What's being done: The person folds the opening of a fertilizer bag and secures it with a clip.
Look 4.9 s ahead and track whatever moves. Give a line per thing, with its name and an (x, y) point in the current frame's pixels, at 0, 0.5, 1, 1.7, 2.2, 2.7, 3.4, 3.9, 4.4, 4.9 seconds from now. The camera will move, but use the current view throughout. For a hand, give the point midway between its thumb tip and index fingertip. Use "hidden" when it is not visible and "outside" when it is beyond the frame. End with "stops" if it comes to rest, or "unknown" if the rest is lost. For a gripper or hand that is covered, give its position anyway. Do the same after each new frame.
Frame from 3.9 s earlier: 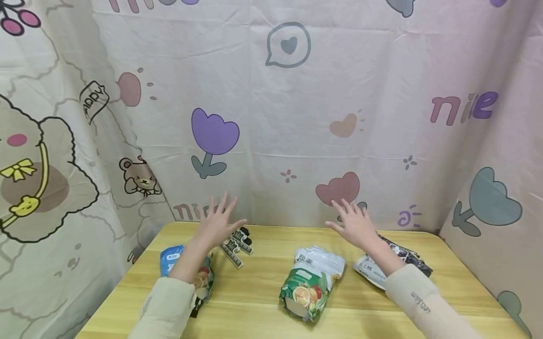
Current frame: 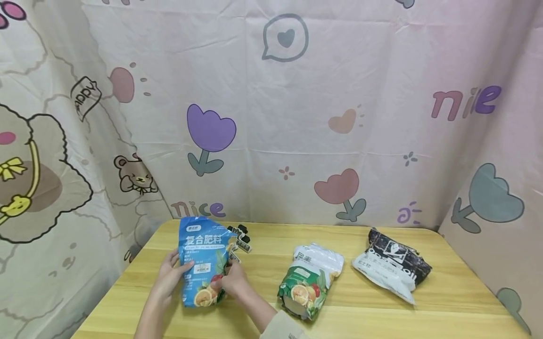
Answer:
blue fertilizer bag: (204, 263) (207, 262) (204, 269) (202, 271) (203, 270) (203, 270) (202, 270) (201, 271) (204, 277) (203, 282)
left hand: (179, 256) (180, 249) (173, 247) (170, 248) (170, 245) (170, 244) (169, 247) (165, 244) (187, 253) (192, 262)
right hand: (210, 276) (215, 275) (214, 272) (220, 254) (220, 255) (220, 254) (219, 253) (211, 253) (211, 256) (201, 262)

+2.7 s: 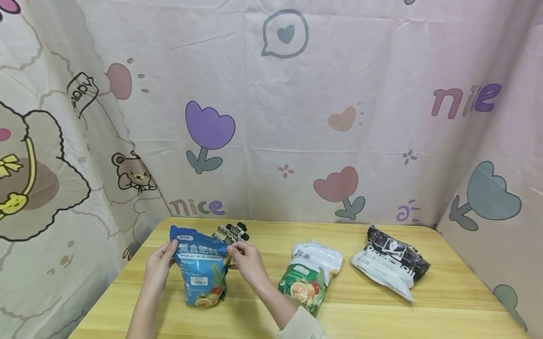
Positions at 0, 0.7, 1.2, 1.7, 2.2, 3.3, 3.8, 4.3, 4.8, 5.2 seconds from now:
blue fertilizer bag: (202, 267) (201, 268) (200, 269) (203, 275) (203, 280) stops
left hand: (169, 242) (168, 244) (164, 242) (186, 251) (191, 260) (196, 257) (194, 265) stops
right hand: (219, 252) (218, 251) (210, 250) (211, 254) (201, 260) (208, 263) (204, 263) stops

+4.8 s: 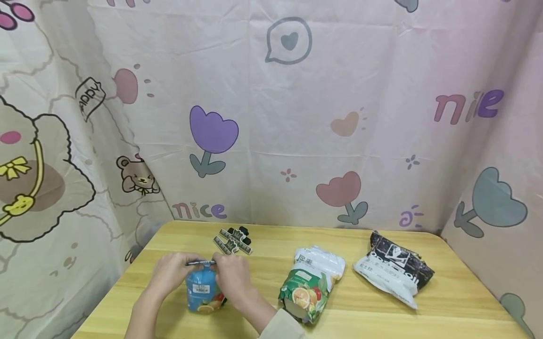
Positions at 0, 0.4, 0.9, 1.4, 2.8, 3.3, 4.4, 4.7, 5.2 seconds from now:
blue fertilizer bag: (204, 286) (205, 287) (204, 288) (204, 288) (205, 285) (205, 284) (204, 269) stops
left hand: (196, 268) (197, 269) (198, 264) (197, 263) (181, 262) (175, 260) (180, 247) (192, 255) (195, 258)
right hand: (205, 268) (203, 270) (204, 267) (205, 266) (215, 266) (216, 265) (210, 250) (198, 257) (202, 256)

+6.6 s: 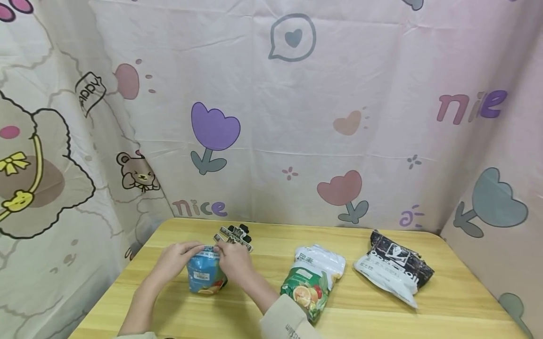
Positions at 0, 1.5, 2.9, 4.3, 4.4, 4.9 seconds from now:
left hand: (197, 248) (199, 259) (200, 251) stops

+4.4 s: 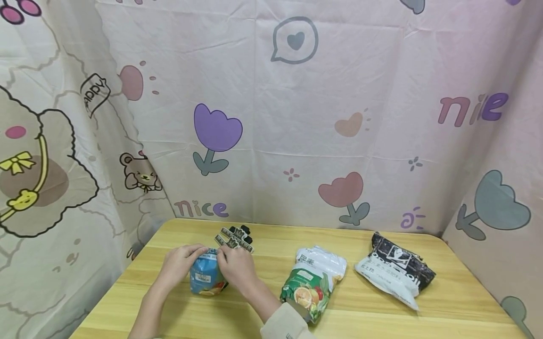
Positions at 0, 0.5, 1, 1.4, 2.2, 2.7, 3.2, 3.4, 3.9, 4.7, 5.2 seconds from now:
long white and black bag clip: (221, 241) (221, 241) (221, 241) (221, 241) (228, 254) (231, 260) (232, 268) (234, 270) (234, 246) (216, 221) (203, 227)
left hand: (199, 250) (199, 252) (188, 255) (186, 260) (185, 260) (185, 259) (185, 257) stops
right hand: (211, 253) (209, 259) (207, 259) (217, 234) unknown

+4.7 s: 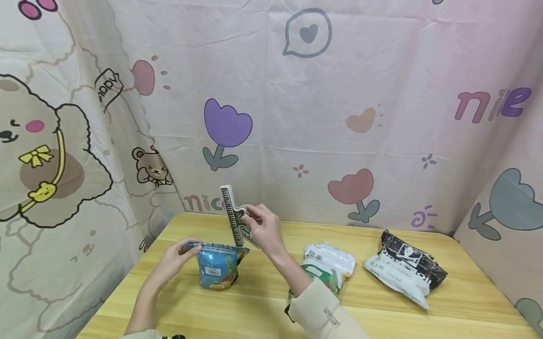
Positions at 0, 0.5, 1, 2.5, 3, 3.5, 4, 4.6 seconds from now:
long white and black bag clip: (234, 216) (222, 222) (211, 239) (214, 244) (218, 244) (220, 233) (222, 230) (224, 228)
right hand: (235, 214) (222, 224) (206, 242) (221, 241) (226, 265) (227, 257) (229, 253) (227, 262)

